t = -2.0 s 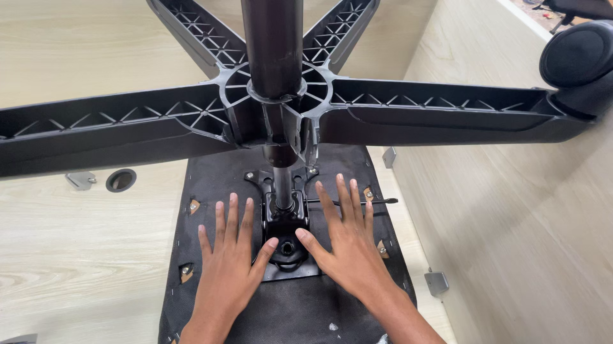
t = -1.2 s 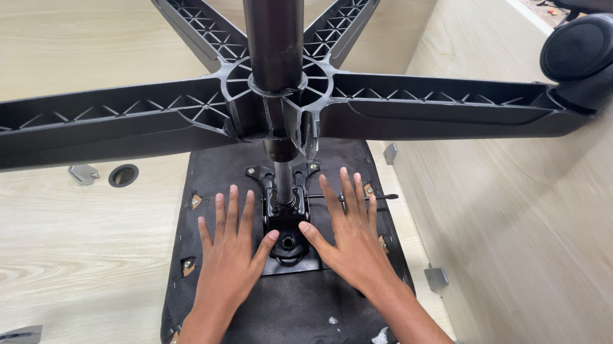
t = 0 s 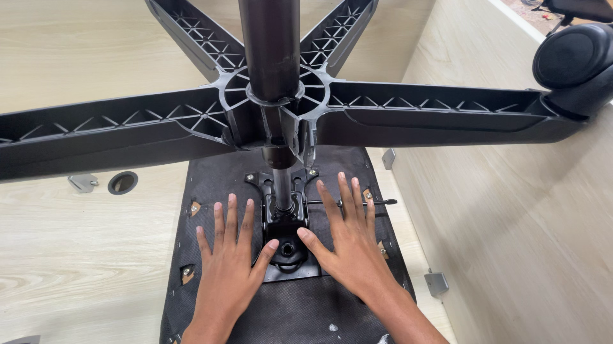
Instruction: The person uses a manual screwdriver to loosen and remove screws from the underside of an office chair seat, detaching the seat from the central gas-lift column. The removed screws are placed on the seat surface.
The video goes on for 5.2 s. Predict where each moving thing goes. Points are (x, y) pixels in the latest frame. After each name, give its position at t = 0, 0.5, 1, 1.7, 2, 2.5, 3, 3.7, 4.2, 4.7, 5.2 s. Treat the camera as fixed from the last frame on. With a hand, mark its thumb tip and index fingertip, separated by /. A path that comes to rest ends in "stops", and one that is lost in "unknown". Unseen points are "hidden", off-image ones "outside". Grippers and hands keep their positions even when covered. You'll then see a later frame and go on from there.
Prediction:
black-handled screwdriver: hidden hidden (345, 236) (360, 278) (348, 229) (367, 210) (368, 218) (347, 233) (352, 225) (357, 237) (336, 234)
left hand: (277, 243)/(250, 201) (274, 242)/(247, 203) (302, 291)/(302, 274) (327, 259)/(331, 231) (309, 252)/(314, 242) (327, 271)/(321, 250) (332, 272)/(327, 264) (332, 270)/(325, 264) (332, 271)/(326, 266) (331, 272)/(325, 265) (328, 274)/(324, 266)
right hand: (300, 234)/(323, 184) (300, 235)/(321, 183) (338, 255)/(346, 231) (338, 248)/(329, 254) (346, 214)/(319, 233) (357, 207)/(357, 204) (354, 221)/(358, 214) (329, 244)/(333, 232) (337, 227)/(364, 201) (332, 228)/(363, 191) (327, 239)/(334, 219)

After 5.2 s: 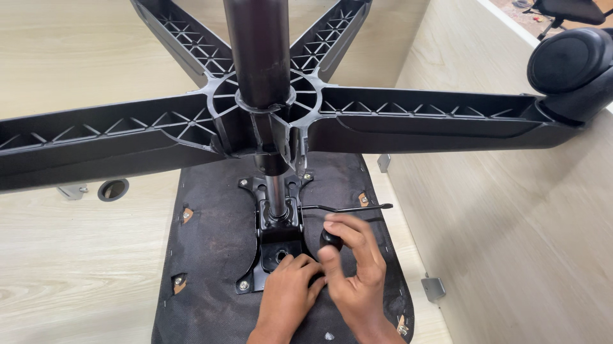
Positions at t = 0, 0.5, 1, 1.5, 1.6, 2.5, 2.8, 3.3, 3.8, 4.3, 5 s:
black-handled screwdriver: (330, 242) (333, 240) (340, 238) (340, 241) (340, 238) (341, 239) (337, 241) (340, 240) (344, 240) (350, 235) (346, 238)
right hand: (322, 246)/(328, 226) (322, 241)/(331, 219) (336, 232)/(340, 212) (346, 229)/(347, 206) (349, 232)/(348, 204) (341, 238)/(345, 214) (342, 239)/(341, 210) (331, 245)/(341, 215) (333, 237)/(344, 212) (342, 233)/(355, 206) (338, 236)/(348, 213)

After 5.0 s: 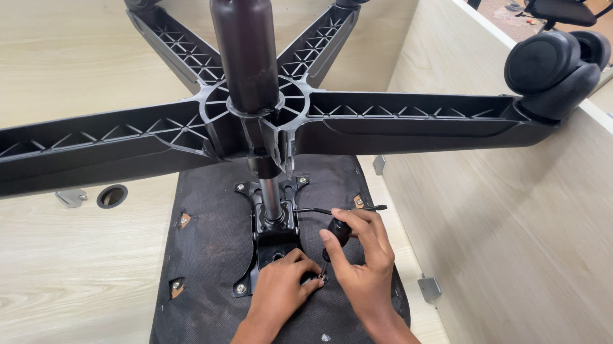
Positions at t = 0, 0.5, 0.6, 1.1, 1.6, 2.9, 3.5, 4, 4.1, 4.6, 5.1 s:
right hand: (328, 235)/(337, 212) (333, 231)/(336, 207) (334, 232)/(336, 204) (325, 238)/(323, 211) (325, 237)/(337, 211) (327, 236)/(332, 209) (329, 238)/(331, 211) (320, 244)/(331, 215) (321, 241)/(331, 213) (327, 238)/(336, 208) (333, 238)/(336, 210)

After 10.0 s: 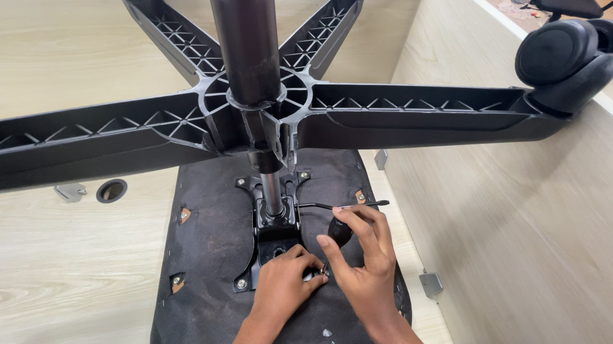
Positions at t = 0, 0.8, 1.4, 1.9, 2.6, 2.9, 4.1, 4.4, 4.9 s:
right hand: (323, 237)/(338, 209) (329, 237)/(336, 210) (323, 238)/(332, 213) (327, 237)/(336, 212) (331, 242)/(333, 214) (326, 240)/(334, 215) (332, 241)/(333, 214) (333, 238)/(332, 209) (327, 246)/(329, 218)

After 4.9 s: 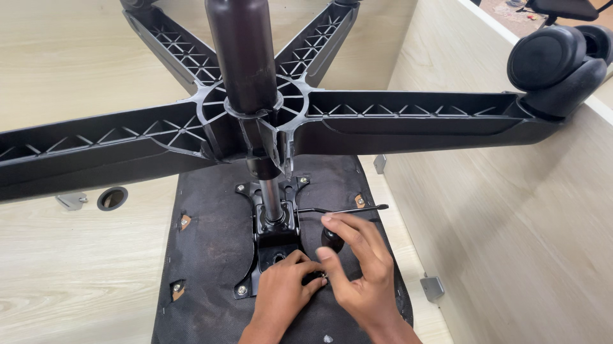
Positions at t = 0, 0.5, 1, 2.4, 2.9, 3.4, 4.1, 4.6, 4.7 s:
right hand: (325, 250)/(327, 223) (317, 246)/(324, 216) (330, 243)/(328, 213) (325, 240)/(326, 213) (326, 242)/(323, 212) (318, 246)/(327, 216) (328, 240)/(328, 210) (330, 237)/(328, 209) (318, 244)/(328, 212)

